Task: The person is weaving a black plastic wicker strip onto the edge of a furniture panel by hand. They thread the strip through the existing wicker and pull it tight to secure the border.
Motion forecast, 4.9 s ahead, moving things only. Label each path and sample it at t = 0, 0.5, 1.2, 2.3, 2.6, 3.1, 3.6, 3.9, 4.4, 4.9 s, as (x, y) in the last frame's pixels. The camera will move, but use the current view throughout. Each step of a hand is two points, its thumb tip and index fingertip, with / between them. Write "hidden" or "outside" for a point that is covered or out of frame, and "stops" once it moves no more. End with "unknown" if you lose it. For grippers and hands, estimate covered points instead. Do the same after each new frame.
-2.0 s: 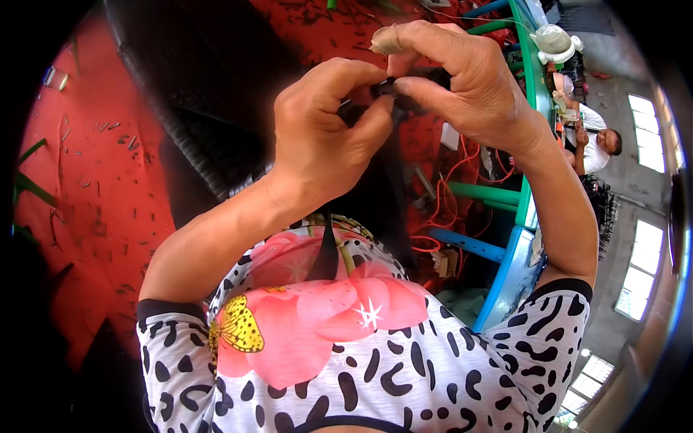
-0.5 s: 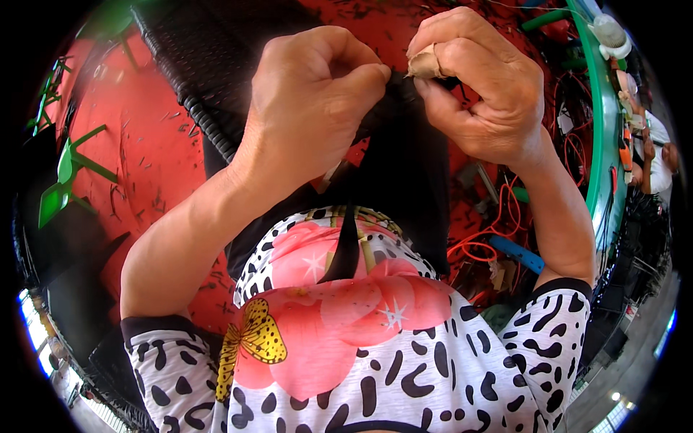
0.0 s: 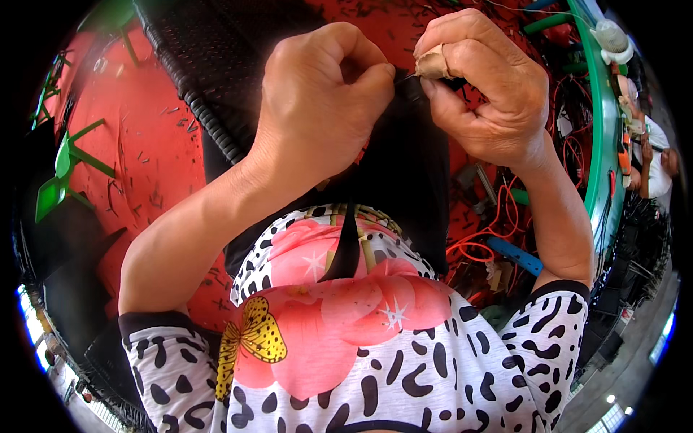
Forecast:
black woven wicker furniture panel: (225, 56) (229, 57) (223, 58) (222, 65) (230, 65) (227, 63) (230, 73) (231, 86) (233, 89) (245, 91)
black plastic wicker strip: (404, 78) (411, 79) (412, 81) hidden hidden hidden (420, 86) (420, 84) (418, 85) (442, 111)
left hand: (385, 66)/(378, 70) (387, 67)/(381, 70) (387, 64)/(380, 67) (409, 74)/(396, 76) (407, 70)/(399, 73) (378, 74)/(381, 53) (411, 94)/(415, 73) (400, 82)/(405, 72) (390, 82)/(407, 77) (414, 81)/(419, 63)
right hand: (434, 61)/(444, 68) (439, 67)/(445, 67) (434, 66)/(443, 70) (418, 73)/(438, 72) (425, 71)/(447, 71) (427, 65)/(439, 63) (433, 75)/(451, 80) (434, 75)/(445, 83) (425, 99)/(441, 86) (452, 119)/(464, 122)

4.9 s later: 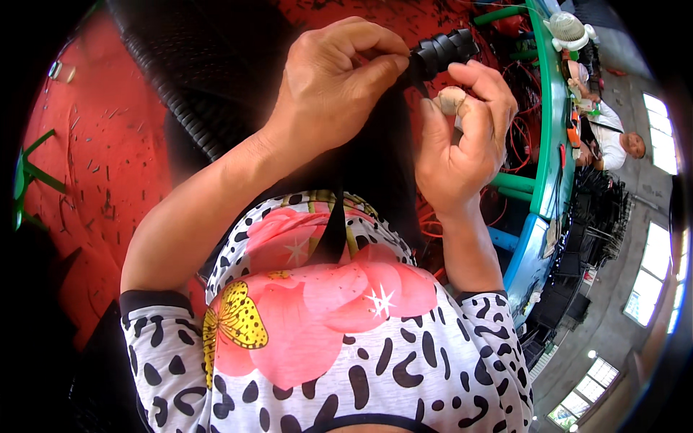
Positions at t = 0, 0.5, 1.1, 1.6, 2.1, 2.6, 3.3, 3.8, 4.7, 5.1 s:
black woven wicker furniture panel: (222, 65) (227, 43) (242, 15) (208, 16) (210, 19) (227, 18) (216, 32) (202, 34) (208, 45) (209, 48)
black plastic wicker strip: (420, 87) (397, 96) (381, 103) (352, 78) (364, 74) (368, 63) (373, 41) (378, 45) (388, 54) (396, 53)
left hand: (395, 60)/(399, 44) (410, 63)/(413, 42) (380, 84)/(399, 74) (345, 71)/(356, 64) (349, 60)/(359, 58) (354, 56)/(365, 52) (354, 47)/(368, 44) (355, 52)/(382, 38) (369, 57)/(386, 12) (378, 48)/(391, 9)
right hand: (428, 94)/(442, 96) (396, 104)/(407, 106) (378, 106)/(393, 108) (352, 67)/(392, 55) (364, 63)/(407, 46) (362, 64)/(405, 45) (377, 45)/(407, 32) (372, 54)/(416, 30) (390, 53)/(424, 33) (397, 57)/(429, 34)

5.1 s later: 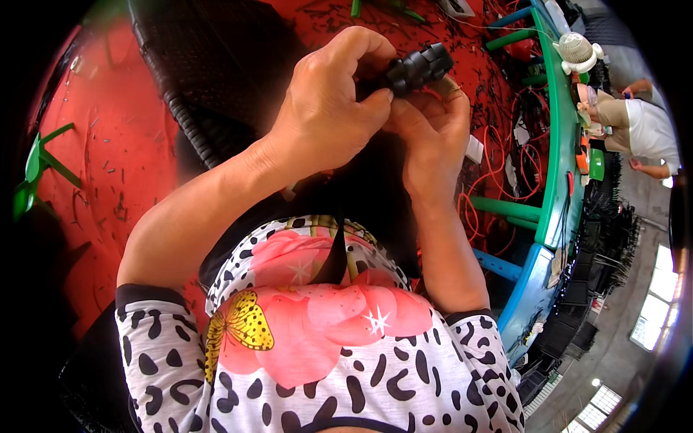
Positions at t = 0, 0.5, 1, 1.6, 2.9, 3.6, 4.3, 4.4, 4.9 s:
black woven wicker furniture panel: (230, 84) (231, 82) (224, 61) (218, 67) (220, 86) (229, 82) (223, 87) (227, 83) (234, 81)
black plastic wicker strip: (392, 93) (399, 93) (403, 89) (410, 92) (434, 99) (439, 109) (431, 109) (431, 113) (432, 120)
left hand: (375, 89)/(386, 51) (382, 92)/(400, 54) (386, 76)/(410, 81) (402, 91)/(424, 87) (429, 91)/(436, 77) (430, 97)/(437, 83) (430, 101)/(432, 93) (430, 104)/(432, 96) (418, 117)/(425, 110)
right hand: (392, 97)/(425, 72) (396, 97)/(440, 72) (399, 100)/(446, 73) (407, 106)/(457, 76) (434, 112)/(450, 81) (437, 124)/(456, 94) (456, 119)/(443, 87) (455, 122)/(442, 93) (516, 124)/(534, 93)

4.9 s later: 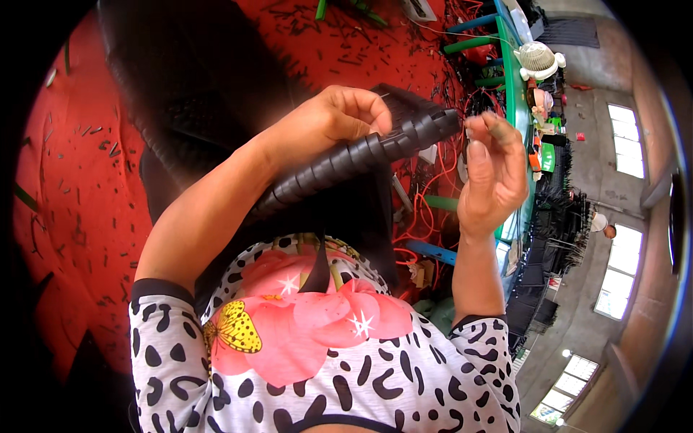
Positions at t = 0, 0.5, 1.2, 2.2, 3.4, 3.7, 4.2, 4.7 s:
black woven wicker furniture panel: (211, 103) (222, 92) (279, 131) (261, 125) (214, 140) (220, 150) (225, 157) (233, 139)
black plastic wicker strip: (392, 140) (386, 144) (404, 204) (358, 211) (389, 165) (392, 174) (403, 188) (398, 180)
left hand: (380, 137)/(386, 131) (367, 127)/(380, 119) (397, 229)/(394, 199) (371, 170)/(358, 186) (360, 170)/(373, 146) (366, 180)/(368, 162) (378, 199)/(383, 165) (375, 188)/(382, 158)
right hand: (467, 139)/(483, 112) (434, 131)/(439, 113) (458, 211)/(484, 149) (400, 215)/(428, 164) (382, 179)/(402, 168) (387, 185)/(407, 174) (394, 203)/(419, 187) (395, 186)/(413, 181)

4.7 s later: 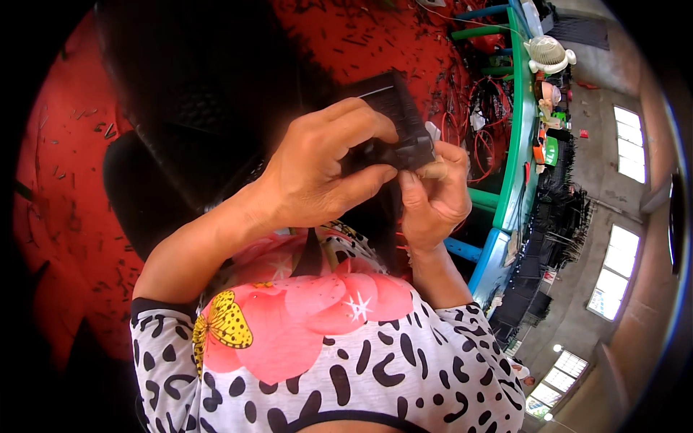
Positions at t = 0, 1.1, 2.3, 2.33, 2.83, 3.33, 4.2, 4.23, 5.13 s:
black woven wicker furniture panel: (222, 114) (231, 53) (212, 95) (212, 98) (224, 115) (251, 124) (264, 122) (263, 123) (243, 118)
black plastic wicker strip: (401, 162) (332, 116) (394, 134) (395, 135) (425, 153) (443, 198) (441, 200) (440, 199) (416, 174)
left hand: (375, 170)/(385, 138) (307, 130)/(323, 102) (366, 136)/(377, 115) (369, 137)/(380, 116) (396, 153)/(405, 129) (407, 196)/(423, 173) (417, 191)/(431, 177) (421, 187)/(429, 175) (391, 168)/(395, 154)
right hand: (396, 169)/(417, 164) (366, 128)/(372, 123) (389, 141)/(402, 143) (391, 143)/(403, 148) (416, 155)/(428, 163) (434, 212)/(450, 218) (421, 198)/(440, 209) (421, 198)/(439, 209) (396, 185)/(414, 193)

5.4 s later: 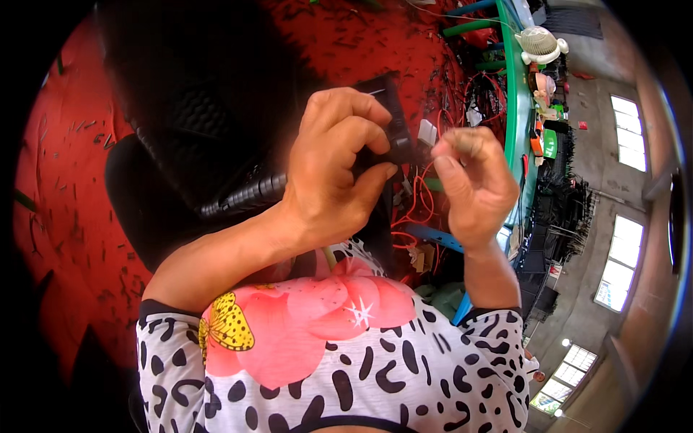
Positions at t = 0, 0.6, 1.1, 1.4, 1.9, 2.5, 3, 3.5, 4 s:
black woven wicker furniture panel: (222, 119) (233, 137) (264, 139) (264, 137) (274, 141) (265, 136) (259, 136) (261, 137) (256, 132)
black plastic wicker strip: (420, 156) (429, 162) (465, 176) (469, 177) (475, 188) (455, 181) (437, 184) (444, 182) (445, 186)
left hand: (377, 165)/(379, 143) (389, 185)/(402, 159) (411, 196)/(426, 186) (412, 207)/(433, 191) (408, 221)/(439, 196) (426, 176)/(427, 159) (410, 187)/(418, 181) (416, 182)/(418, 177) (431, 161)/(425, 163)
right hand: (432, 157)/(442, 138) (426, 146)/(437, 146) (475, 169)/(468, 150) (475, 179)/(466, 156) (475, 210)/(475, 169) (452, 212)/(459, 170) (439, 210)/(445, 164) (445, 211)/(463, 204) (452, 194)/(459, 192)

